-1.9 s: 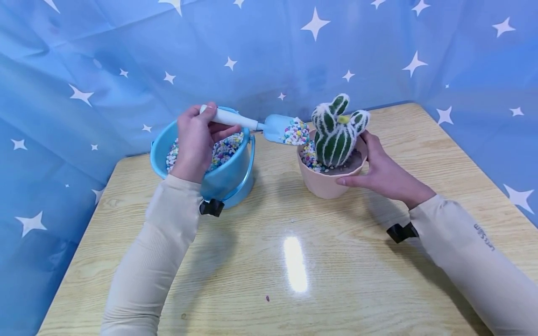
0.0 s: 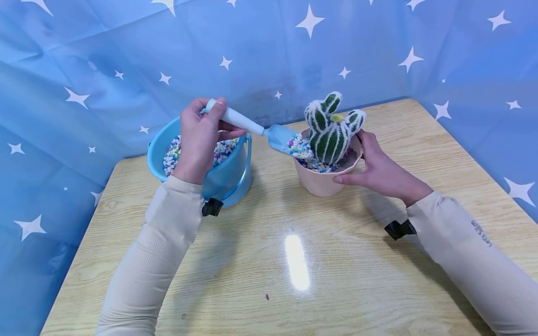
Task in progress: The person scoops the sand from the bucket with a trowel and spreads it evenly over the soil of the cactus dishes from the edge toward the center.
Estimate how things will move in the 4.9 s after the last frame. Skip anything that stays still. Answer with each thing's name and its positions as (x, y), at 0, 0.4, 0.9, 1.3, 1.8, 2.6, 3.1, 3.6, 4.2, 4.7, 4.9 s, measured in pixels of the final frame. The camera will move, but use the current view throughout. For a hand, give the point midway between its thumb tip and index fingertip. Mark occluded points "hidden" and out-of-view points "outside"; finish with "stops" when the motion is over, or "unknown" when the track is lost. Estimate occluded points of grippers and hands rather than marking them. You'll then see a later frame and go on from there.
light blue trowel with white handle: (264, 132) (267, 132) (272, 130) (272, 130) (241, 121) (133, 125) (143, 125) (144, 138) (154, 150) (162, 150) (162, 149)
left hand: (231, 101) (237, 98) (247, 94) (249, 93) (200, 86) (90, 89) (132, 89) (119, 107) (118, 131) (124, 135) (122, 139)

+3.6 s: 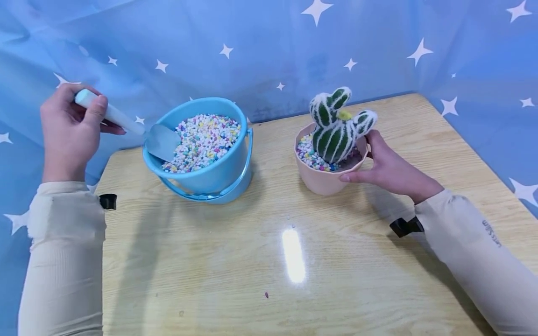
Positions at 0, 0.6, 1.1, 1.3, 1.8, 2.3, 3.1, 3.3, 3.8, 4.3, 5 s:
light blue trowel with white handle: (139, 131) (150, 143) (158, 143) (159, 142) (153, 143) (156, 138) (192, 127) (200, 125) (224, 123) (242, 125) (256, 130)
left hand: (112, 97) (111, 123) (117, 127) (116, 131) (111, 135) (112, 136) (146, 121) (155, 117) (178, 110) (198, 107) (217, 108)

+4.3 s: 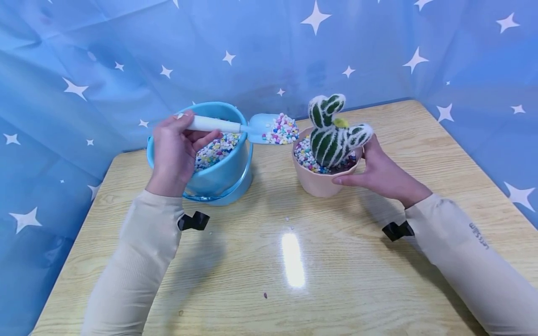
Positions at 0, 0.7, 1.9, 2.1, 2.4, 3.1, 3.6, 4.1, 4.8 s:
light blue trowel with white handle: (242, 128) (256, 132) (260, 135) (260, 134) (261, 135) (267, 137) (270, 138) (275, 139) (287, 139)
left hand: (201, 111) (219, 112) (224, 109) (224, 108) (225, 107) (233, 105) (238, 103) (248, 102) (267, 99)

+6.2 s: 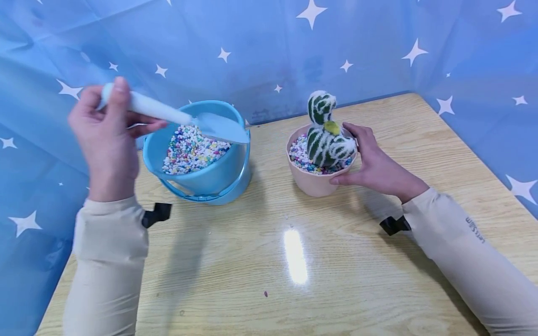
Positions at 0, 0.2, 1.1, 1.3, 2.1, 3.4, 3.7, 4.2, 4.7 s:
light blue trowel with white handle: (187, 119) (150, 121) (137, 136) (138, 143) (146, 149) (149, 148) (150, 146) (179, 144) (207, 140)
left hand: (134, 87) (95, 91) (115, 89) (105, 104) (103, 129) (106, 143) (105, 142) (132, 137) (159, 128)

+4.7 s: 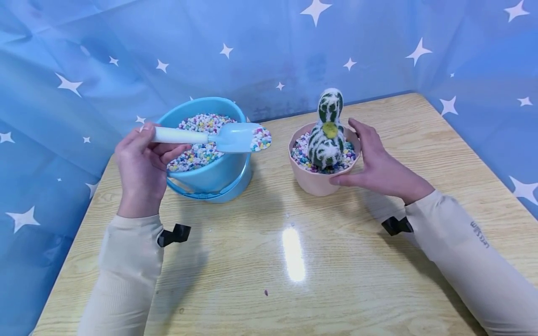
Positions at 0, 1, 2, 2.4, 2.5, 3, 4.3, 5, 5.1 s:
light blue trowel with white handle: (208, 137) (236, 135) (246, 136) (250, 138) (252, 138) (258, 138) (253, 129) (136, 128) (132, 129)
left hand: (160, 124) (192, 118) (206, 115) (211, 114) (213, 113) (223, 107) (217, 91) (82, 95) (84, 94)

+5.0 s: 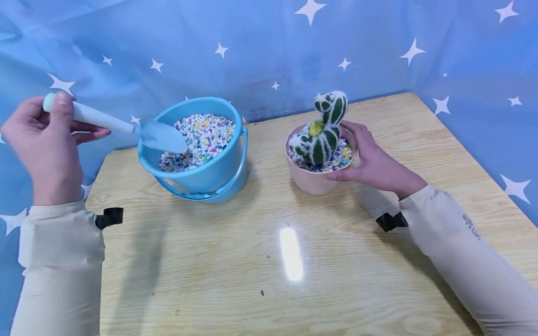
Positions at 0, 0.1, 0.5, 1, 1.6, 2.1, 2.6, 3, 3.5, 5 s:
light blue trowel with white handle: (129, 128) (126, 129) (134, 130) (139, 137) (145, 141) (142, 140) (146, 141) (150, 141) (155, 136) (219, 130)
left hand: (75, 95) (76, 94) (102, 90) (101, 103) (103, 115) (96, 125) (101, 131) (105, 135) (108, 134) (172, 116)

